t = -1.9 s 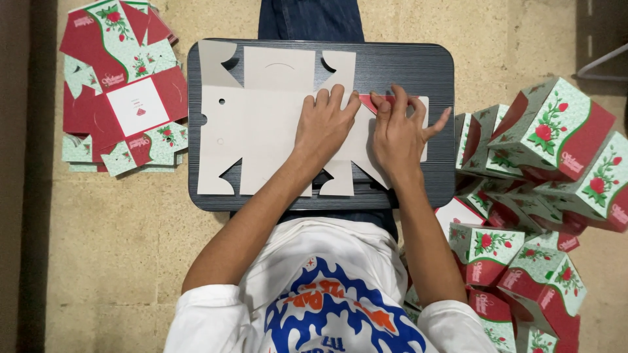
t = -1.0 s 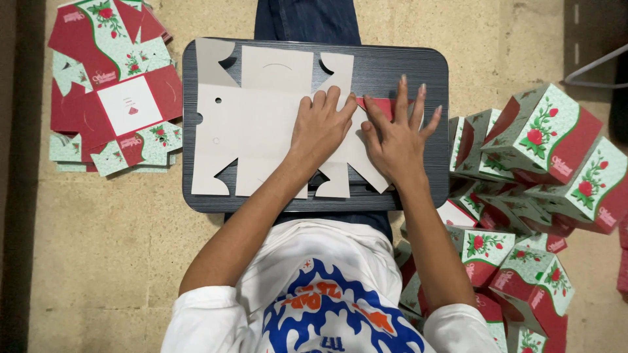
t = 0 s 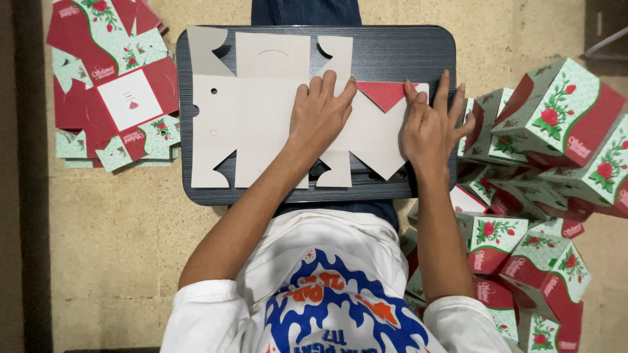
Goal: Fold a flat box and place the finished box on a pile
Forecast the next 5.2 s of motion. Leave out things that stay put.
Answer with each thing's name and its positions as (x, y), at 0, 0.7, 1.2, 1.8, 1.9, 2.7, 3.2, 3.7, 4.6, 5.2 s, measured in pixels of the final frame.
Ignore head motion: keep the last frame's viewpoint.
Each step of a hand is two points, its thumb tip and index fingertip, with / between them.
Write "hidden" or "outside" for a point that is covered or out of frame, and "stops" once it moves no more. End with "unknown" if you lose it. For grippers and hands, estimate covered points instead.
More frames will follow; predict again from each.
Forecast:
red and green floral cardboard box: (306, 114) (300, 118) (339, 158) (337, 145) (337, 145) (340, 151) (292, 153) (283, 159) (277, 129) (280, 129)
left hand: (348, 98)/(349, 84) (353, 96)/(346, 90) (334, 69)/(327, 77) (326, 65)/(326, 30) (331, 72)/(334, 34) (306, 55)/(305, 42) (171, 102)/(162, 103) (268, 228)/(260, 201) (304, 158)/(307, 136) (319, 153)/(319, 149)
right hand: (420, 96)/(403, 82) (394, 124)/(426, 100) (390, 72)/(374, 42) (348, 57)/(336, 34) (348, 58)/(336, 34) (361, 64)/(348, 41) (404, 198)/(391, 187) (384, 216)/(375, 212) (384, 168)/(384, 165) (367, 156)/(373, 152)

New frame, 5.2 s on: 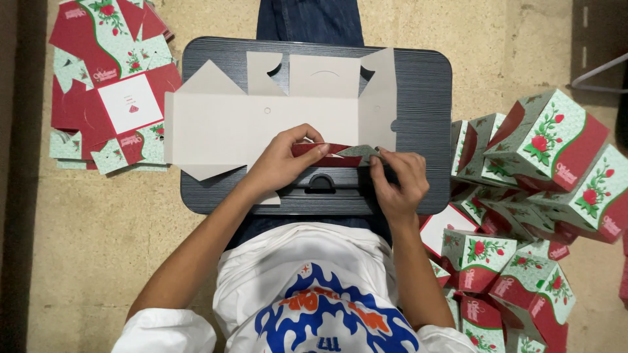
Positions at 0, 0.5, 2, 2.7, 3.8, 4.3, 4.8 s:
red and green floral cardboard box: (289, 126) (288, 127) (310, 174) (314, 185) (309, 130) (375, 152) (368, 147)
left hand: (326, 151)/(326, 148) (330, 165)/(330, 157) (329, 196)/(311, 172) (347, 213)/(309, 174) (330, 205)/(307, 180) (329, 182)/(330, 185) (313, 180)/(329, 176)
right hand: (372, 157)/(379, 153) (369, 160)/(367, 152) (401, 257)/(356, 221) (382, 224)/(385, 235) (329, 223)/(332, 237) (356, 210)/(357, 224) (399, 195)/(399, 188)

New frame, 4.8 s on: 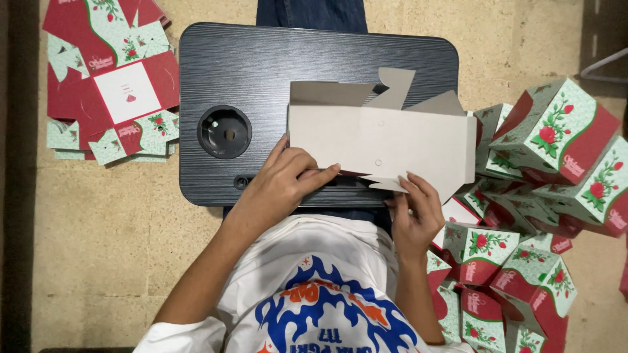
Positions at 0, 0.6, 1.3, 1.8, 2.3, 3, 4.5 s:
red and green floral cardboard box: (375, 139) (381, 139) (374, 136) (365, 128) (391, 132) (406, 143) (382, 136)
left hand: (318, 172)/(335, 169) (329, 166)/(360, 150) (330, 167)/(361, 154) (344, 166)/(357, 154) (382, 207)/(385, 164) (363, 169)/(375, 153) (360, 195)/(363, 182)
right hand: (405, 188)/(406, 181) (407, 151)/(418, 140) (391, 157)/(392, 140) (374, 173)/(371, 151) (376, 180)/(375, 184) (373, 186)/(392, 174) (396, 195)/(397, 214)

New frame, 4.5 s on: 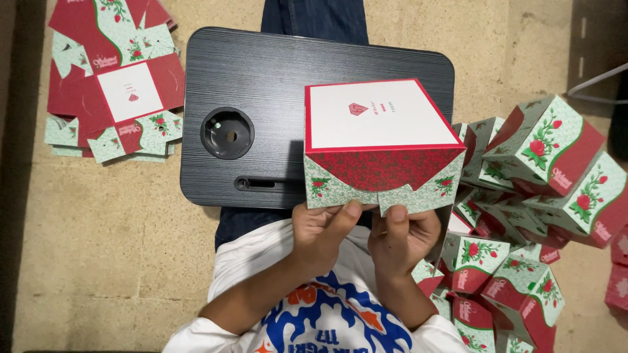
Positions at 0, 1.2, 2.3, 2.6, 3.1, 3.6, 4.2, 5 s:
red and green floral cardboard box: (381, 149) (358, 156) (332, 122) (332, 120) (334, 100) (326, 96) (331, 94) (333, 93)
left hand: (358, 205)/(361, 192) (356, 193)/(352, 176) (280, 143)/(297, 143) (284, 146)/(260, 152) (288, 82)/(297, 45) (283, 82)/(295, 51) (293, 91)/(298, 65) (292, 96)/(293, 74)
right hand: (393, 206)/(393, 225) (390, 208)/(362, 189) (306, 264)/(304, 263) (405, 149)/(434, 133) (401, 80)/(391, 36) (398, 100)/(380, 68) (394, 104)/(379, 72) (391, 109)/(378, 78)

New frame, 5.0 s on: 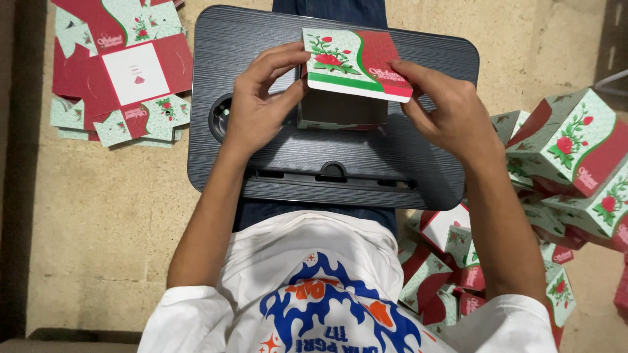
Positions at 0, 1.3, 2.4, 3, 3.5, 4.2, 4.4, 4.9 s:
left hand: (305, 81)/(308, 57) (306, 92)/(309, 71) (303, 91)/(313, 74) (290, 98)/(310, 72) (297, 92)/(318, 67) (292, 101)/(317, 73) (293, 99)/(316, 75) (289, 97)/(309, 69)
right hand: (409, 98)/(397, 63) (409, 100)/(398, 69) (407, 101)/(394, 69) (405, 99)/(393, 69) (401, 100)/(389, 73) (398, 102)/(389, 75) (401, 102)/(387, 74) (393, 104)/(386, 74)

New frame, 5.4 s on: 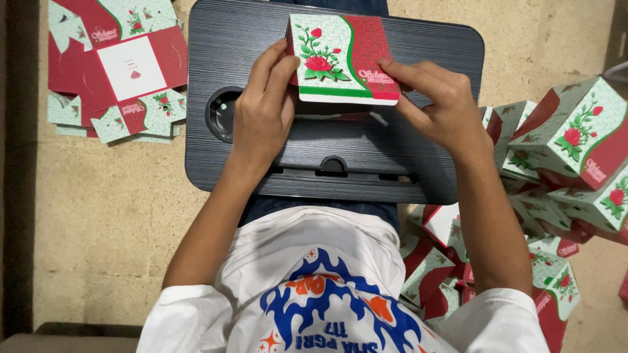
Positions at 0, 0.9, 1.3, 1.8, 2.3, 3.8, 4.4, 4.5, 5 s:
red and green floral cardboard box: (341, 68) (337, 66) (337, 65) (344, 77) (363, 113) (345, 89) (335, 68) stops
left hand: (279, 84)/(294, 61) (280, 83)/(302, 48) (283, 90)/(285, 47) (321, 159)/(282, 45) (355, 181)/(309, 103) (323, 144)/(299, 77) (296, 105)/(292, 81) (301, 110)/(296, 88) (301, 116)/(303, 106)
right hand: (392, 90)/(382, 63) (388, 90)/(378, 63) (387, 90)/(378, 63) (403, 92)/(398, 66) (367, 179)/(377, 163) (402, 173)/(391, 166) (381, 114)/(388, 93) (380, 114)/(388, 94) (375, 115)/(377, 104)

